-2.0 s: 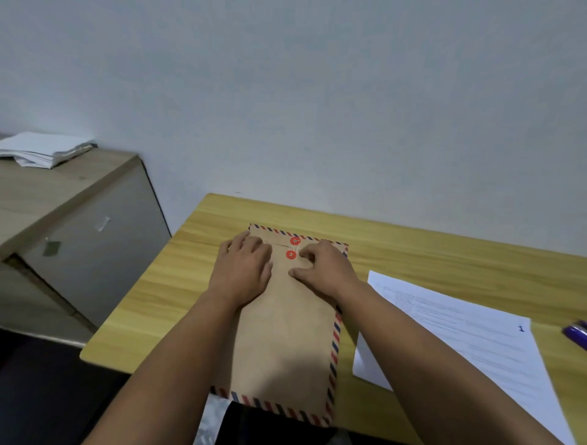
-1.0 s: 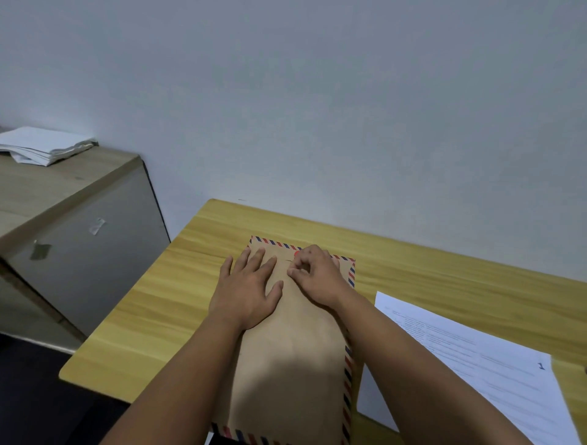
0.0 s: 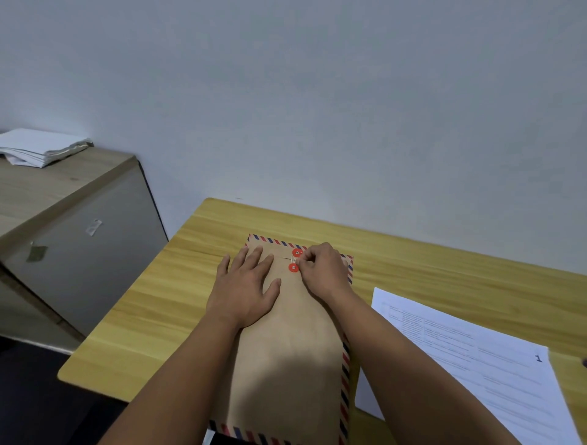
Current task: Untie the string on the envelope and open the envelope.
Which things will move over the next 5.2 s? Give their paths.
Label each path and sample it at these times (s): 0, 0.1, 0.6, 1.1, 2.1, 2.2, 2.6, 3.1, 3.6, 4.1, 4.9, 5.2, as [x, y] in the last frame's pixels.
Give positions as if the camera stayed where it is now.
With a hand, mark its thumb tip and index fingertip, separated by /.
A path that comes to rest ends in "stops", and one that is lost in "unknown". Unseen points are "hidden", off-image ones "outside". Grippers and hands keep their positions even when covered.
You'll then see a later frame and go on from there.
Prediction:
right hand: [301, 258]/[300, 267] [300, 261]/[300, 269] [289, 278]/[293, 280] [303, 228]/[302, 224] [300, 263]/[302, 270] [303, 273]/[307, 274] [293, 256]/[291, 262] [307, 253]/[308, 258] [307, 236]/[305, 241] [308, 226]/[307, 226] [307, 256]/[310, 261] [290, 268]/[293, 273]

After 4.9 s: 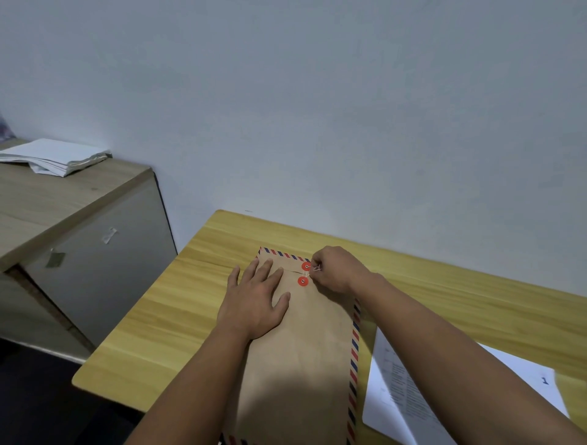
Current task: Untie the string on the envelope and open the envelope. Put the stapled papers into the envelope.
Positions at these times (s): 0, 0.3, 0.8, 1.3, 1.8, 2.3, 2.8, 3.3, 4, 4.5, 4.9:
brown string-tie envelope with striped border: [296, 349] [298, 349] [296, 348] [297, 349] [297, 349] [297, 348] [292, 337] [272, 317] [282, 324] [287, 314] [279, 308]
left hand: [287, 291]/[280, 266] [287, 292]/[281, 267] [287, 292]/[280, 266] [285, 291]/[282, 268] [282, 289]/[280, 267] [283, 289]/[279, 262] [295, 292]/[286, 260] [368, 293]/[343, 282] [368, 347]/[366, 309] [354, 342]/[365, 294] [355, 327]/[362, 295]
right hand: [315, 270]/[317, 276] [298, 282]/[302, 287] [342, 258]/[343, 258] [286, 254]/[285, 253] [344, 275]/[345, 277] [311, 280]/[309, 251] [338, 248]/[336, 258] [384, 282]/[387, 285] [399, 333]/[403, 304] [435, 334]/[444, 314] [519, 412]/[563, 390]

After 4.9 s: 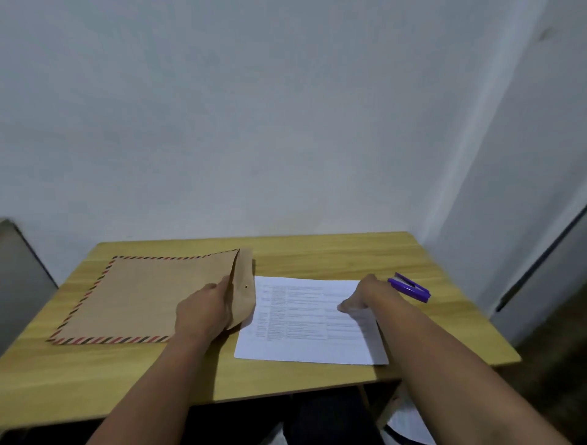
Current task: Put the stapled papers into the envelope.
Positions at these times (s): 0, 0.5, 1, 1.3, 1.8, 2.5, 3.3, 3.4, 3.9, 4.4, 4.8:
brown string-tie envelope with striped border: [154, 298] [152, 298] [150, 299] [149, 298] [152, 295] [152, 297] [158, 293] [158, 292] [159, 292] [182, 282] [177, 283]
stapled white printed papers: [312, 319] [309, 322] [305, 307] [303, 283] [308, 235] [294, 245] [283, 251] [278, 255] [276, 262] [272, 265] [268, 268]
left hand: [222, 294]/[226, 270] [216, 290]/[214, 266] [214, 291]/[215, 264] [212, 291]/[217, 263] [215, 289]/[219, 264] [219, 287]/[224, 266] [220, 290]/[221, 265] [223, 293]/[221, 267] [226, 305]/[225, 272] [237, 279]/[240, 253] [233, 274]/[233, 249]
right hand: [342, 312]/[372, 290] [335, 308]/[367, 299] [351, 275]/[341, 265] [354, 246]/[337, 221] [356, 196]/[343, 171] [334, 200]/[324, 175] [320, 205]/[310, 181] [315, 212]/[307, 187] [316, 222]/[310, 199] [291, 230]/[295, 207] [288, 243]/[289, 225]

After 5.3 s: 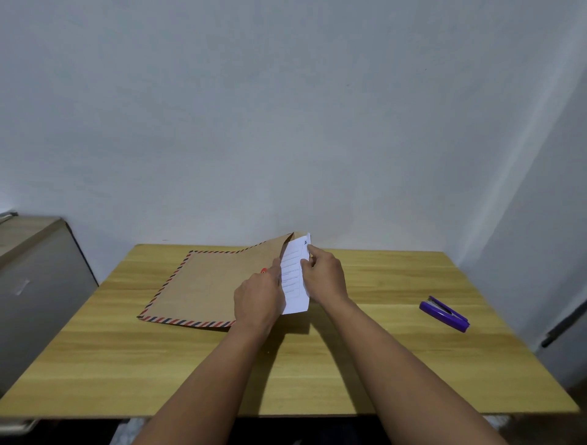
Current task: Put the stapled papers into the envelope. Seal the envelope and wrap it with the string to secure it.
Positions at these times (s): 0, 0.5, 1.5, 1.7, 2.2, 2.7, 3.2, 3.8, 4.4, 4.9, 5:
brown string-tie envelope with striped border: [220, 287] [228, 283] [242, 306] [272, 318] [291, 341] [289, 353] stops
left hand: [273, 280]/[274, 256] [275, 275]/[279, 252] [291, 288]/[288, 280] [282, 302]/[275, 302] [287, 323]/[274, 322] [267, 302]/[268, 271] [278, 297]/[276, 277] stops
right hand: [307, 259]/[309, 244] [296, 272]/[289, 264] [328, 305]/[321, 305] [344, 285]/[341, 287] [316, 272]/[302, 270] [283, 293]/[286, 285] [300, 280]/[295, 275] [326, 263]/[325, 267] [302, 273]/[304, 278] [310, 275]/[308, 277] [312, 275]/[311, 280]

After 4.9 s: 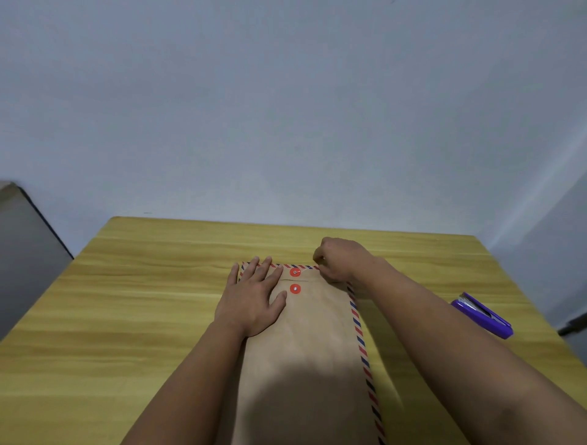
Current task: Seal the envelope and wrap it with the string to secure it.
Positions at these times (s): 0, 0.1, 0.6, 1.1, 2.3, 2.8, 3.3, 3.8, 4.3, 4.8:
right hand: [321, 262]/[318, 264] [323, 263]/[321, 267] [320, 261]/[322, 261] [313, 269]/[313, 273] [309, 276]/[313, 275] [310, 257]/[302, 259] [305, 230]/[311, 244] [323, 185]/[321, 198] [311, 279]/[320, 275] [293, 264]/[295, 269]

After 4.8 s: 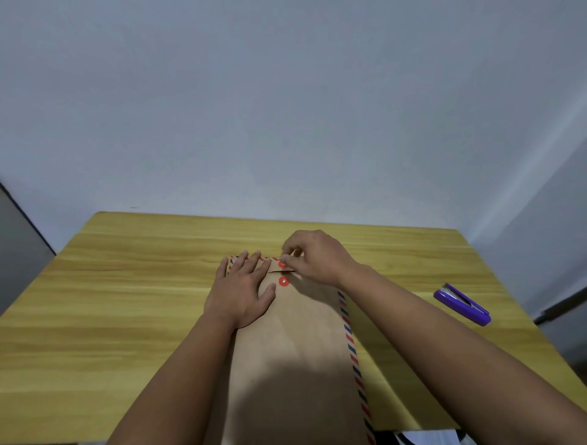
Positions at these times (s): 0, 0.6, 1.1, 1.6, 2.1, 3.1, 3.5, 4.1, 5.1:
left hand: [273, 283]/[268, 257] [273, 282]/[268, 256] [273, 282]/[268, 256] [264, 278]/[266, 256] [262, 279]/[266, 256] [274, 282]/[264, 255] [275, 284]/[264, 257] [274, 283]/[264, 257] [260, 283]/[264, 259]
right hand: [282, 257]/[284, 262] [309, 271]/[304, 274] [296, 287]/[302, 292] [291, 298]/[286, 304] [268, 261]/[266, 265] [295, 250]/[297, 254] [293, 249]/[295, 253] [280, 243]/[285, 245] [311, 293]/[316, 298]

